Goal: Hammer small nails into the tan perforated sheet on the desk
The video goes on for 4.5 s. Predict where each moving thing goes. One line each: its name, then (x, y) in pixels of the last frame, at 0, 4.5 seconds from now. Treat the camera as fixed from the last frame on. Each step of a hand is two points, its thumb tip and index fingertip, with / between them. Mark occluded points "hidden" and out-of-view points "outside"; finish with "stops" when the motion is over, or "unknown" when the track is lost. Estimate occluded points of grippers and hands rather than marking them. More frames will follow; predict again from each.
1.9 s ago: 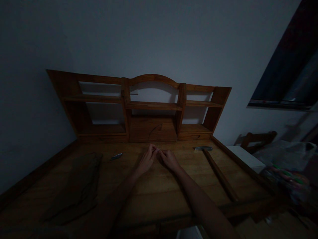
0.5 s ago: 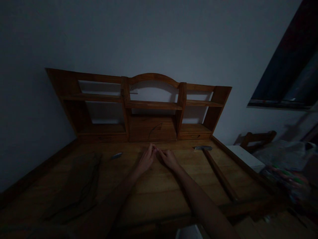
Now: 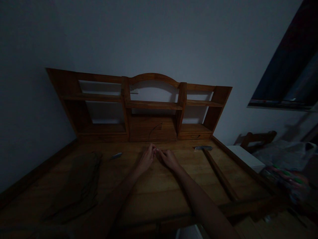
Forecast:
left hand: (155, 150)/(156, 150) (50, 193)/(67, 175)
right hand: (159, 151)/(160, 159) (152, 148)/(154, 147)

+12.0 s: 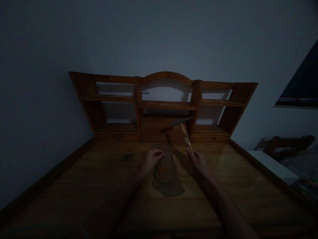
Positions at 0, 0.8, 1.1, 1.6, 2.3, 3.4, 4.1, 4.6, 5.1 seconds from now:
wooden-handled hammer: (189, 145) (191, 148) (190, 148) (193, 147) (192, 149) (194, 149) (194, 158) (193, 160) (192, 161)
right hand: (187, 150)/(188, 157) (192, 149)/(197, 156) (191, 149)/(197, 157) (194, 148)/(198, 158) (193, 150)/(200, 157) (194, 149)/(203, 155) (193, 157)/(204, 165) (192, 158)/(202, 166) (191, 159)/(201, 167)

